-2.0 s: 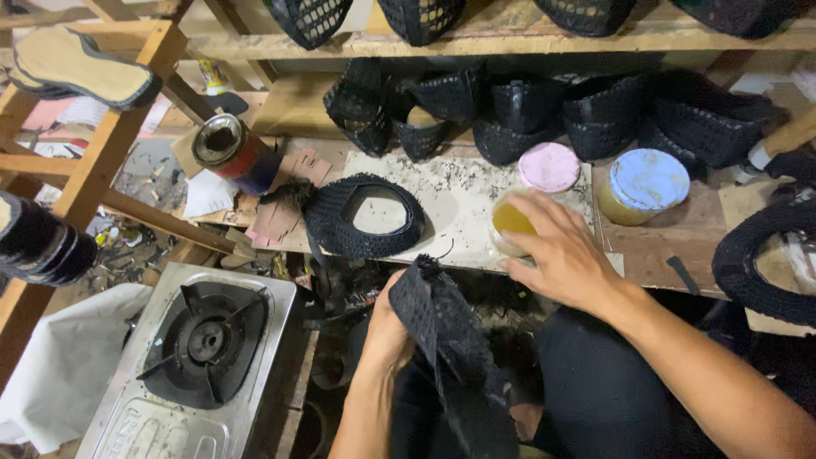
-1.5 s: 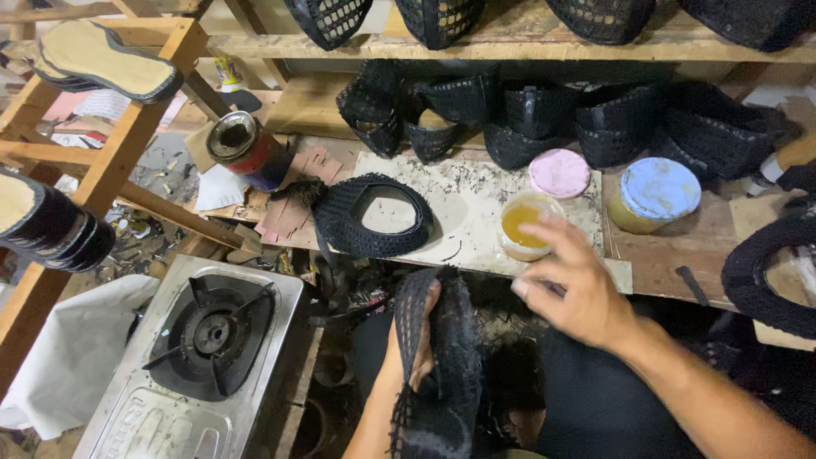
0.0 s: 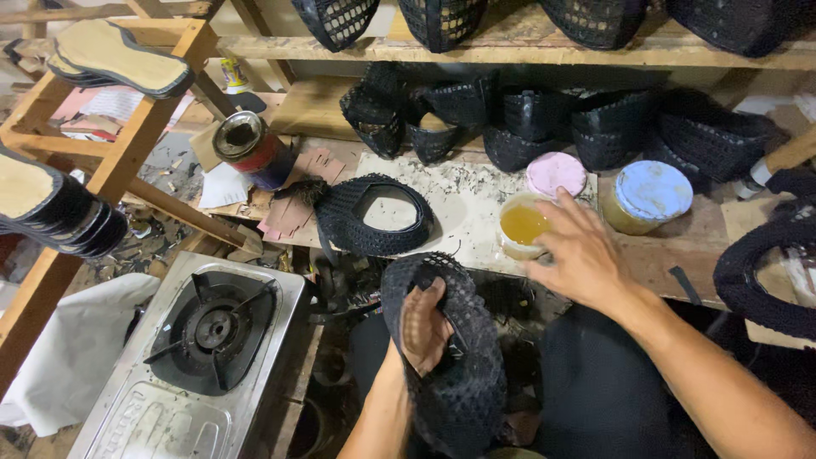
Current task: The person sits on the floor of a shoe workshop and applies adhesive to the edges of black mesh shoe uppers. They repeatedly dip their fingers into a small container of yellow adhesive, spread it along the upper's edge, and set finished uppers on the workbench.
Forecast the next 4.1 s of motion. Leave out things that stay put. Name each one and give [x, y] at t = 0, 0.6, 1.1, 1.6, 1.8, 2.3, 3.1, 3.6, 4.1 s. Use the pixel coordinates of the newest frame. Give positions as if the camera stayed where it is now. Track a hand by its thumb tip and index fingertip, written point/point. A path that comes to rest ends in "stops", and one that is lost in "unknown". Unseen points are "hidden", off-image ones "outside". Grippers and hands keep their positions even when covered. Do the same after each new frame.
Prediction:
black mesh shoe upper: [453, 357] [463, 358] [446, 355] [436, 354] [433, 362] [455, 366] [447, 348] [429, 356] [455, 363]
left hand: [437, 283]/[450, 282] [458, 288]/[464, 287] [432, 278]/[441, 274] [452, 311]/[461, 316] [445, 313]/[445, 329] [465, 320]/[479, 320] [459, 310]/[452, 333] [444, 315]/[433, 341] [472, 325]/[473, 347]
right hand: [525, 262]/[537, 242] [513, 309]/[486, 280] [514, 320]/[492, 303] [512, 266]/[517, 227] [522, 262]/[531, 239] [520, 327]/[492, 305] [505, 326]/[494, 286] [527, 261]/[538, 255] [529, 334]/[498, 316]

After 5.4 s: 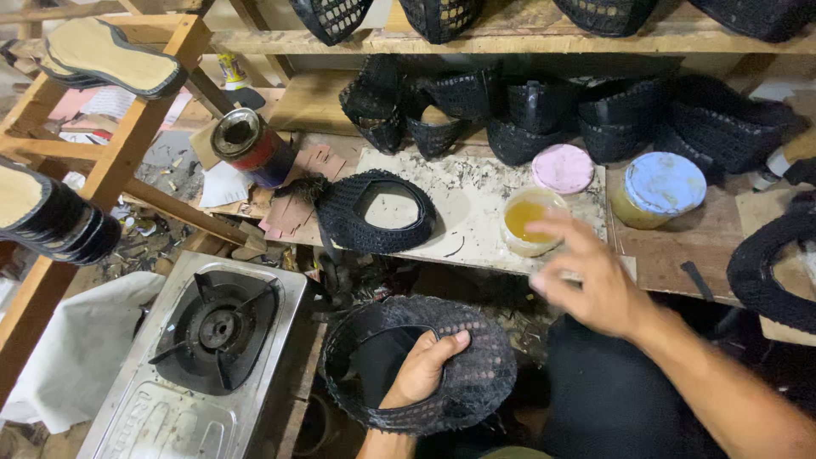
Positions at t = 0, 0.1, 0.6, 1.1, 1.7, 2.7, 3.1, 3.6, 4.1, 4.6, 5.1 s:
black mesh shoe upper: [427, 363] [430, 363] [440, 380] [428, 380] [425, 377] [413, 370] [414, 374] [419, 373] [469, 378] outside [666, 435]
left hand: [463, 336]/[484, 335] [467, 337]/[489, 334] [482, 353]/[504, 348] [468, 340]/[481, 328] [464, 343]/[478, 327] [446, 330]/[457, 315] [450, 333]/[462, 317] [455, 333]/[466, 321] [479, 344]/[474, 333] [488, 381]/[495, 348] [526, 420]/[535, 404]
right hand: [536, 288]/[539, 285] [537, 334]/[522, 317] [532, 349]/[515, 349] [522, 342]/[509, 312] [530, 334]/[500, 314] [516, 351]/[494, 325] [527, 344]/[500, 318] [538, 359]/[512, 331] [522, 434]/[543, 363] outside [681, 457]/outside

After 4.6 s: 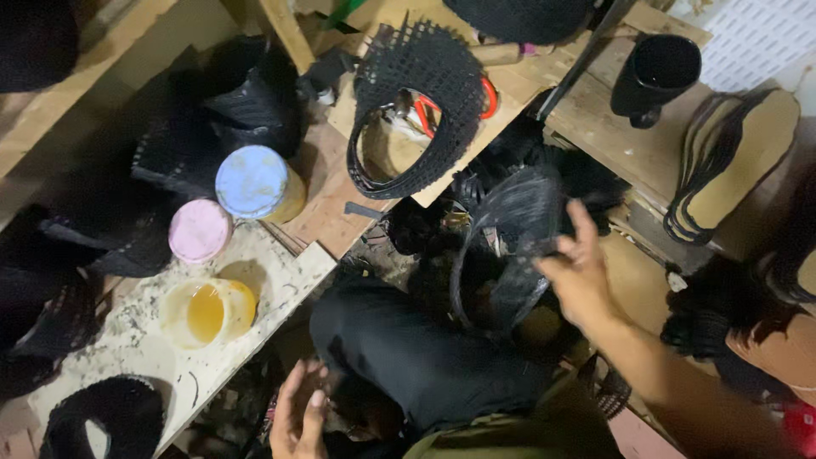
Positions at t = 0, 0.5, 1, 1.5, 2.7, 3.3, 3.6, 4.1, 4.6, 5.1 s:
black mesh shoe upper: [510, 245] [473, 256] [410, 238] hidden hidden hidden hidden hidden hidden hidden
black mesh shoe upper: [105, 421] [105, 421] [105, 421] [105, 421] [105, 421] [105, 421] [95, 394] [268, 392] [260, 446] [255, 442]
left hand: [322, 391]/[306, 361] [376, 377]/[375, 354] [375, 369]/[375, 350] [354, 391]/[370, 389] [160, 414]/[98, 417] [158, 397]/[111, 395] [145, 413]/[155, 414] [291, 406]/[274, 403] [195, 433]/[220, 408] [217, 424]/[205, 399]
right hand: [532, 263]/[565, 201] [489, 260]/[514, 226] [425, 214]/[443, 194] [504, 357]/[494, 330] [455, 270]/[455, 248] [392, 251]/[379, 231] [347, 304]/[326, 288] [276, 366]/[240, 319] [199, 320]/[173, 281] [241, 357]/[221, 347]

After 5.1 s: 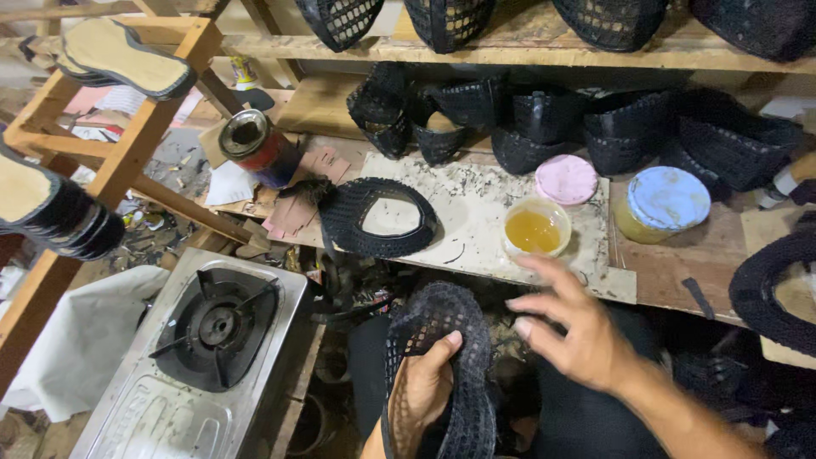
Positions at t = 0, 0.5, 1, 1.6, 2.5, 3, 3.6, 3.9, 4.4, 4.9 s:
black mesh shoe upper: [442, 370] [466, 388] [457, 381] [457, 385] [453, 376] [463, 375] [459, 369] [447, 368] [451, 366] [457, 363]
left hand: [454, 338]/[458, 313] [485, 373]/[489, 333] [475, 353]/[479, 323] [475, 360]/[481, 326] [462, 343]/[465, 352] [480, 349]/[488, 337] [465, 328]/[474, 321] [467, 338]/[469, 350] [464, 334]/[459, 353] [479, 338]/[469, 363]
right hand: [524, 329]/[520, 308] [525, 351]/[504, 324] [538, 360]/[514, 348] [529, 335]/[506, 320] [532, 272]/[543, 260] [522, 349]/[495, 327] [512, 365]/[499, 329] [520, 285]/[521, 250] [531, 333]/[528, 316] [533, 360]/[504, 344]

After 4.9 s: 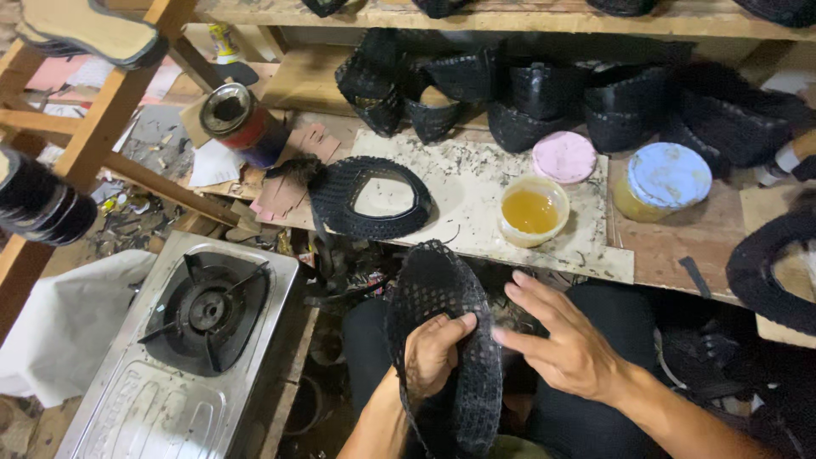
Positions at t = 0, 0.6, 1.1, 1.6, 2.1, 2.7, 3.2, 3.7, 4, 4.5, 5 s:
black mesh shoe upper: [449, 344] [440, 334] [435, 323] [421, 321] [443, 320] [441, 314] [457, 337] [437, 337] [450, 335] [467, 345] [413, 328]
left hand: [471, 319]/[460, 344] [454, 292]/[455, 313] [451, 315]/[462, 311] [445, 314]/[455, 315] [474, 317]/[489, 314] [453, 297]/[461, 293] [455, 319]/[460, 319] [447, 310]/[455, 300] [466, 316]/[474, 298] [464, 305]/[477, 303] [445, 301]/[453, 297]
right hand: [525, 342]/[496, 326] [518, 343]/[499, 334] [514, 289]/[512, 256] [525, 262]/[538, 261] [516, 329]/[491, 311] [510, 350]/[496, 317] [513, 258]/[521, 220] [530, 285]/[530, 283] [516, 337]/[489, 319] [522, 334]/[491, 327] [536, 247]/[545, 232]

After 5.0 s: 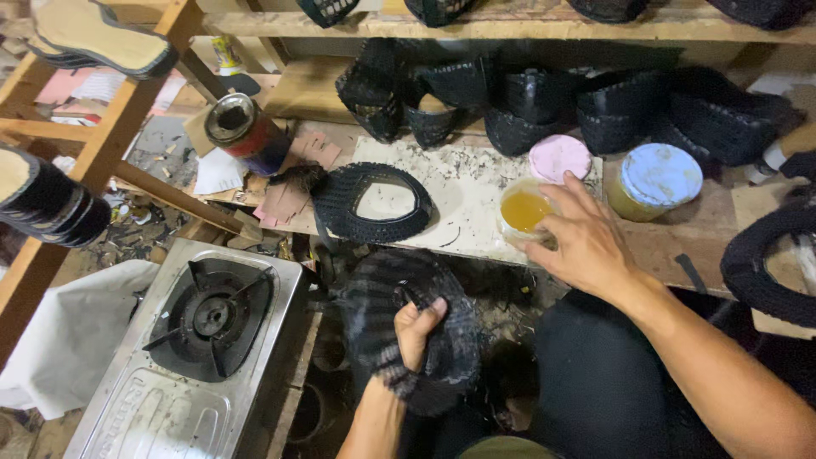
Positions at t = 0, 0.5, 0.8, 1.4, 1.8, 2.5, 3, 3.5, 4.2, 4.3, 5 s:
black mesh shoe upper: [413, 329] [468, 356] [468, 355] [467, 345] [429, 354] [459, 361] [452, 361] [455, 358] [465, 343] [456, 346] [459, 347]
left hand: [444, 302]/[452, 298] [454, 305]/[468, 297] [452, 303]/[464, 297] [440, 300]/[450, 285] [415, 291]/[424, 284] [447, 290]/[459, 284] [441, 283]/[455, 275] [456, 279]/[467, 278] [456, 277]/[468, 267] [450, 277]/[461, 267] [457, 298]/[468, 307]
right hand: [532, 247]/[540, 231] [510, 330]/[478, 312] [514, 326]/[484, 321] [514, 319]/[488, 317] [509, 259]/[514, 217] [516, 313]/[492, 293] [518, 325]/[492, 314] [512, 262]/[522, 225] [517, 299]/[488, 276] [523, 305]/[489, 292] [500, 308]/[488, 271]

